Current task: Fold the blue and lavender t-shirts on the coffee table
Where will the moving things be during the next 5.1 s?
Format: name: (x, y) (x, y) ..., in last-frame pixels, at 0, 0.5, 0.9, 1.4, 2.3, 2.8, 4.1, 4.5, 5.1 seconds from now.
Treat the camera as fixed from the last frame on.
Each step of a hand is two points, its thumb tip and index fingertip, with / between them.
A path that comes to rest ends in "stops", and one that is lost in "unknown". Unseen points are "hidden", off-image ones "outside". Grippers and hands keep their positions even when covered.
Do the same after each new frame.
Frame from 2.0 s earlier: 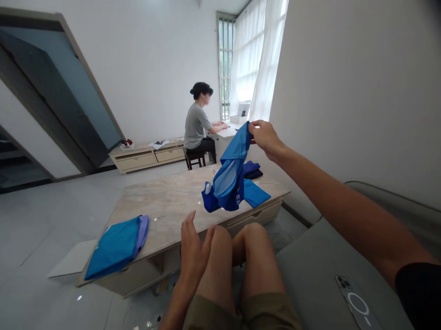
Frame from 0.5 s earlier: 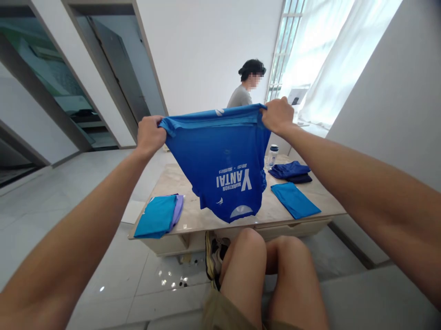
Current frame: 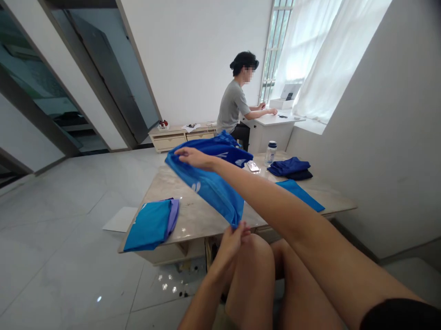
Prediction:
blue Yantai Marathon t-shirt: (212, 174) (212, 206) (215, 211) (239, 219) (232, 212) (228, 212) (229, 225) (228, 219) (235, 204)
left hand: (246, 223)/(250, 226) (207, 223)/(206, 216) (207, 218)/(200, 211) (226, 232)/(225, 226) (200, 197)/(196, 192) (210, 218)/(205, 208) (208, 216)/(206, 209) (211, 206)/(206, 198) (210, 190)/(208, 184)
right hand: (188, 152)/(182, 151) (228, 206)/(229, 198) (234, 202)/(233, 195) (255, 211)/(253, 210) (243, 194)/(240, 187) (247, 211)/(247, 201) (260, 207)/(257, 202) (244, 197)/(245, 190) (241, 183)/(242, 177)

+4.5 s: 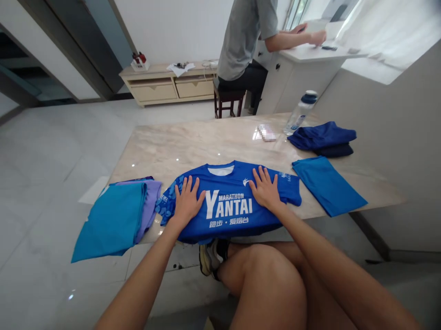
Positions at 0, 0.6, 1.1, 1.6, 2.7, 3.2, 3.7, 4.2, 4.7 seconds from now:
blue Yantai Marathon t-shirt: (227, 209) (236, 187) (237, 190) (236, 190) (226, 206) (225, 205) (223, 207) (221, 205) (223, 200)
left hand: (203, 192)/(198, 179) (203, 168)/(201, 159) (174, 174)/(170, 178) (186, 159)/(183, 157) (197, 198)/(193, 184) (196, 198)/(193, 185) (196, 199)/(194, 185) (187, 188)/(187, 180) (186, 179)/(182, 175)
right hand: (250, 181)/(253, 170) (248, 160)/(249, 151) (256, 179)/(256, 170) (256, 179)/(256, 171) (267, 191)/(266, 186) (277, 173)/(281, 172) (263, 169)/(263, 170) (251, 172)/(248, 165) (247, 165)/(248, 161)

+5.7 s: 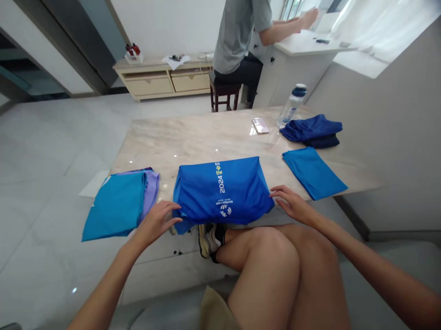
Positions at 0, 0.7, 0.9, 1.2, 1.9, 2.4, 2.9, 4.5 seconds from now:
blue Yantai Marathon t-shirt: (222, 191) (220, 181) (220, 178) (222, 181) (222, 181) (222, 181) (222, 181) (216, 186)
left hand: (181, 215)/(182, 210) (198, 178)/(193, 167) (198, 176)/(195, 166) (200, 221)/(199, 208) (259, 296)/(258, 275) (259, 299)/(259, 278) (261, 306)/(255, 273) (236, 202)/(236, 200)
right hand: (274, 201)/(267, 200) (240, 178)/(239, 166) (240, 175)/(239, 165) (273, 207)/(268, 195) (305, 255)/(309, 234) (319, 243)/(309, 233) (337, 280)/(324, 290) unknown

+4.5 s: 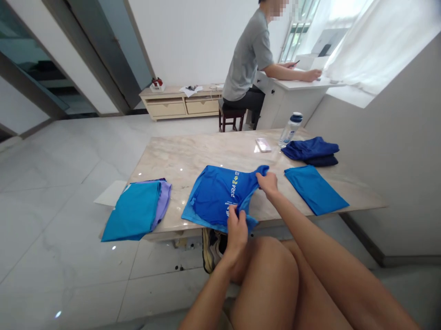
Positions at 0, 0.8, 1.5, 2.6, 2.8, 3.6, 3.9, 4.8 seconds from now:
blue Yantai Marathon t-shirt: (222, 195) (212, 199) (212, 197) (204, 222) (156, 253) outside outside (138, 208)
left hand: (240, 210)/(241, 208) (184, 206)/(186, 210) (192, 183)/(191, 184) (118, 270)/(140, 230) unknown

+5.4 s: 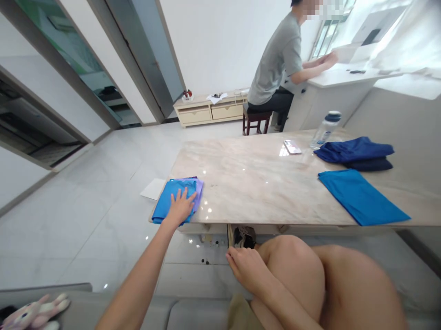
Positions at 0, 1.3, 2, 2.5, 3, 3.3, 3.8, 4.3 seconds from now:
bright blue Peak logo t-shirt: (360, 196) (360, 196) (356, 191) (365, 180) (405, 172) outside hidden (266, 186)
left hand: (195, 203)/(196, 196) (307, 295)/(307, 263) unknown
right hand: (227, 258)/(225, 257) (347, 249)/(339, 249) (340, 190)/(338, 190) (426, 137)/(419, 145) unknown

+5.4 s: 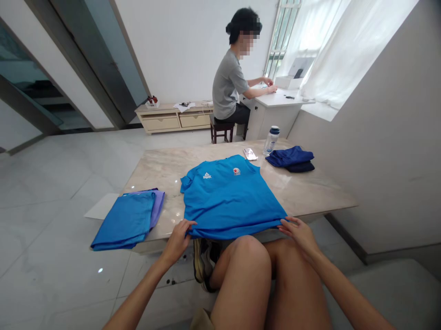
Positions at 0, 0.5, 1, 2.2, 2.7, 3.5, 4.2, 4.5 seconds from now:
bright blue Peak logo t-shirt: (229, 195) (230, 196) (229, 199) (225, 196) (224, 208) (226, 211) (224, 213) (224, 207)
left hand: (188, 234)/(197, 227) (179, 235)/(189, 229) (194, 230)/(196, 229) (199, 206)/(197, 195) (192, 221)/(191, 214) (202, 209)/(202, 199) (202, 205)/(201, 195) (204, 190)/(202, 181)
right hand: (279, 221)/(285, 219) (282, 219)/(283, 219) (281, 217)/(276, 212) (243, 201)/(247, 191) (263, 211)/(260, 209) (287, 202)/(289, 204) (243, 200)/(246, 191) (242, 185)/(244, 178)

